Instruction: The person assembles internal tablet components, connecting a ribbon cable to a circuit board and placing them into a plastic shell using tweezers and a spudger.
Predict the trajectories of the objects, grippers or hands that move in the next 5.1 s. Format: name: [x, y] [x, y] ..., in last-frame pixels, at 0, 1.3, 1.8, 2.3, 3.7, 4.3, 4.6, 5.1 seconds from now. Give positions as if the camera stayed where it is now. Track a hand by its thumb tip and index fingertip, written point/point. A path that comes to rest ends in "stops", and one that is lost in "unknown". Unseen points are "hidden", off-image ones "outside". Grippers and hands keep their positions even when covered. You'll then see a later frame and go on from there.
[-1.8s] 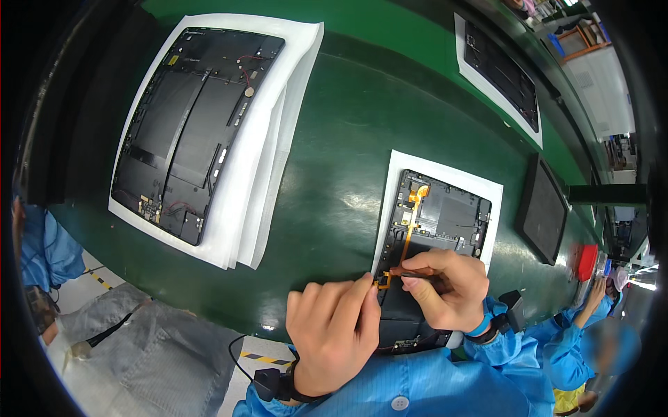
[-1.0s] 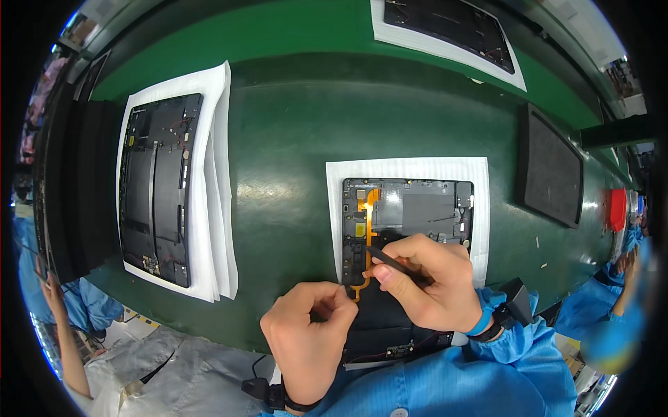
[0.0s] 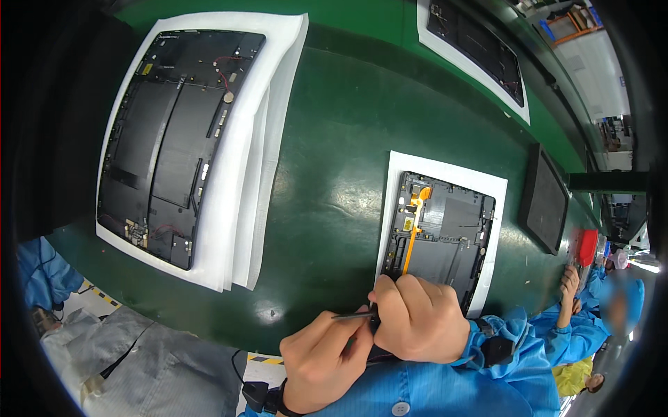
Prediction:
black spudger with pale tip: [363, 314] [460, 294] [445, 293] [442, 297] [424, 264] [442, 252] [431, 267] [439, 313]
black tablet shell: [434, 261] [434, 261] [434, 261] [434, 261] [434, 261] [432, 275] stops
white foam sheet: [437, 255] [437, 255] [437, 255] [437, 255] [437, 255] [435, 270] stops
left hand: [363, 322]/[362, 317] [358, 305]/[379, 292] [355, 306]/[378, 293] unknown
right hand: [381, 304]/[383, 282] [450, 291]/[455, 286] [432, 285]/[442, 289] [424, 290]/[437, 295] [400, 276]/[422, 268] [412, 267]/[435, 263] [406, 280]/[425, 279] [411, 300]/[426, 309]

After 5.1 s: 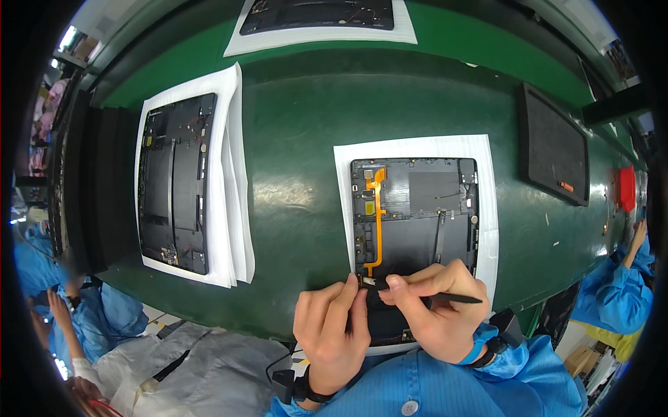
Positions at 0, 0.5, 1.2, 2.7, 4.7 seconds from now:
black spudger with pale tip: [426, 293] [492, 260] [493, 254] hidden [641, 261]
black tablet shell: [414, 250] [426, 249] [417, 33] [402, 5] [347, 6]
white foam sheet: [416, 245] [426, 245] [417, 41] [407, 13] [353, 11]
orange ribbon cable: [378, 224] [378, 224] outside outside outside
black tablet shell: [318, 13] [318, 13] [318, 13] [328, 177] [466, 232]
white foam sheet: [320, 22] [320, 22] [320, 22] [345, 189] [470, 222]
orange ribbon cable: hidden [609, 215] [609, 215] [609, 215] [630, 251]
left hand: [358, 294]/[355, 279] [364, 299]/[351, 282] [382, 23]/[382, 0] [255, 259]/[194, 211] [397, 222]/[398, 213]
right hand: [391, 283]/[410, 291] [491, 252]/[503, 256] [489, 247]/[494, 251] [385, 16]/[374, 11] [635, 254]/[634, 244]

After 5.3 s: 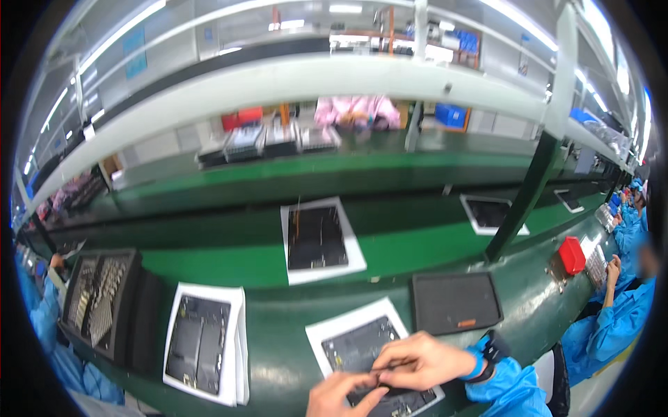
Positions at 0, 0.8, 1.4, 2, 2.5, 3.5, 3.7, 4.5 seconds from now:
black spudger with pale tip: [515, 321] [358, 327] [364, 324] [377, 365] [380, 375] [375, 378] [367, 378] [505, 302]
orange ribbon cable: [378, 379] [355, 365] [351, 362] [350, 360] [350, 360] [347, 354] [343, 357] [345, 359]
left hand: [377, 384]/[371, 379] [324, 338]/[325, 333] [327, 354]/[333, 344] [318, 362]/[334, 346] [322, 368]/[335, 350] [323, 368]/[338, 350] [322, 369]/[335, 350] [331, 397]/[350, 385]
right hand: [388, 379]/[380, 373] [345, 338]/[351, 344] [348, 341]/[359, 348] [362, 374]/[370, 384] [363, 377]/[375, 388] [359, 377]/[369, 387] [357, 377]/[369, 386] [493, 314]/[492, 302]

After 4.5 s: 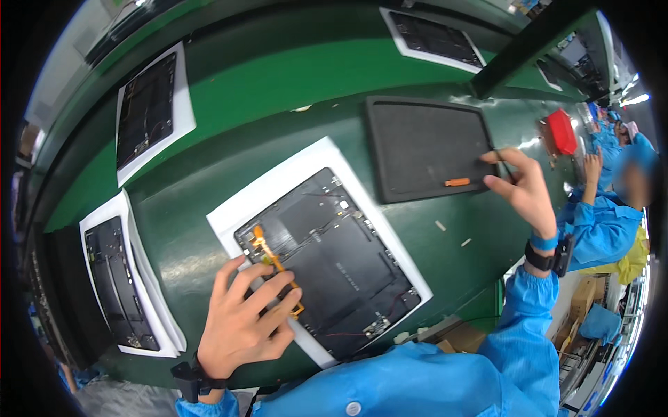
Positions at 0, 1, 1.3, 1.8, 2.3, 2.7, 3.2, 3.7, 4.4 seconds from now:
black spudger with pale tip: [507, 169] [363, 276] [334, 285] [326, 306] [316, 322] [328, 256] [400, 249] [353, 268] [347, 278]
small orange pressing tool: [457, 182] [341, 275] [319, 288] [320, 291] [367, 258] [408, 228] [453, 190] stops
left hand: [278, 319]/[298, 299] [296, 330]/[287, 300] [301, 328]/[290, 299] [303, 329]/[299, 305] [303, 332]/[300, 313] [293, 331]/[286, 305] [286, 325]/[293, 300] [285, 322]/[298, 305] [285, 314]/[284, 304]
right hand: [490, 182]/[488, 163] [359, 276]/[341, 262] [330, 291]/[309, 282] [325, 304]/[305, 294] [324, 311]/[297, 300] [337, 252]/[329, 247] [422, 208]/[383, 243] [343, 263]/[360, 252] [332, 272]/[357, 262]

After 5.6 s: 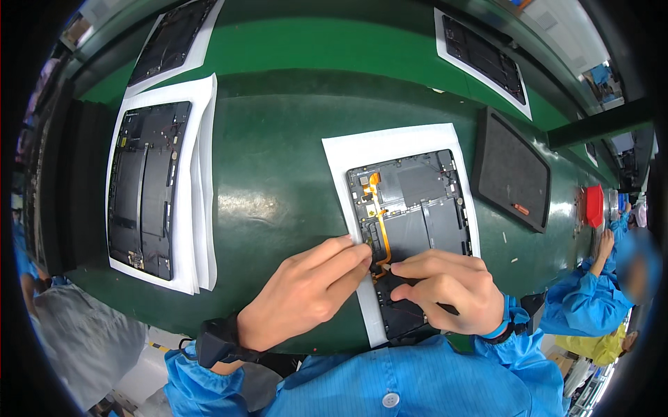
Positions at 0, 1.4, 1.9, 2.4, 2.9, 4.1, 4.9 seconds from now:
black spudger with pale tip: [433, 297] [462, 246] [482, 260] [578, 253] [565, 236] hidden [392, 155]
black tablet shell: [412, 243] [424, 240] [296, 23] [279, 19] outside stops
white foam sheet: [403, 234] [416, 225] [303, 19] [281, 22] outside stops
orange ribbon cable: [382, 224] [392, 215] [256, 6] hidden hidden outside outside
black tablet shell: [483, 57] [483, 57] [483, 57] [483, 57] [452, 44] [401, 250] [401, 250]
white foam sheet: [481, 63] [481, 63] [481, 63] [481, 63] [450, 51] [399, 245] [399, 245]
orange ribbon cable: hidden hidden [585, 220] [585, 220] [573, 219] [440, 305] [386, 218]
left hand: [354, 278]/[362, 263] [341, 221]/[330, 237] outside outside [361, 16]/[339, 15] [420, 298]/[411, 289] [391, 269]/[390, 234]
right hand: [408, 298]/[413, 291] [458, 239]/[455, 239] [483, 253]/[479, 252] [576, 254]/[574, 251] [562, 238]/[563, 236] [437, 303]/[428, 270] [372, 167]/[380, 174]

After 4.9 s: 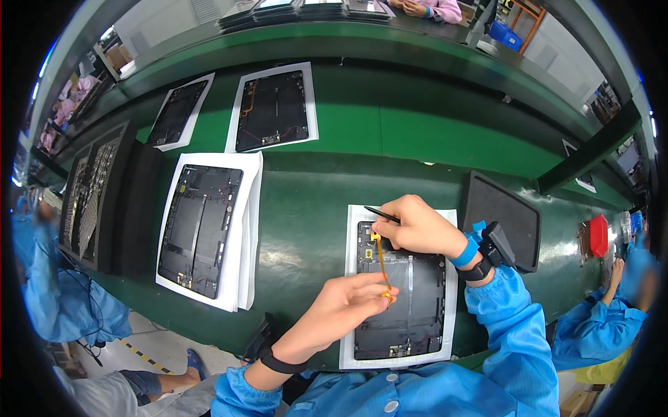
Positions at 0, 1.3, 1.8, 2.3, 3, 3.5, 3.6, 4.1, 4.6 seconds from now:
black spudger with pale tip: [390, 217] [385, 208] [396, 217] [406, 289] [397, 282] [392, 287] stops
orange ribbon cable: [381, 263] [375, 258] [377, 258] [381, 257] [376, 260] [373, 253] stops
left hand: [386, 301]/[389, 277] [364, 305]/[375, 282] [361, 290]/[374, 284] [363, 289]/[379, 286] [342, 263]/[355, 245] [344, 266]/[365, 245] [341, 265]/[368, 243] [353, 265]/[364, 247] [339, 264]/[370, 242]
right hand: [374, 227]/[382, 232] [371, 230]/[385, 239] [375, 227]/[396, 243] [381, 277]/[375, 296] [380, 278]/[370, 302] [376, 283]/[368, 308] [377, 283]/[370, 308] [377, 284]/[374, 310] [379, 284]/[377, 310]

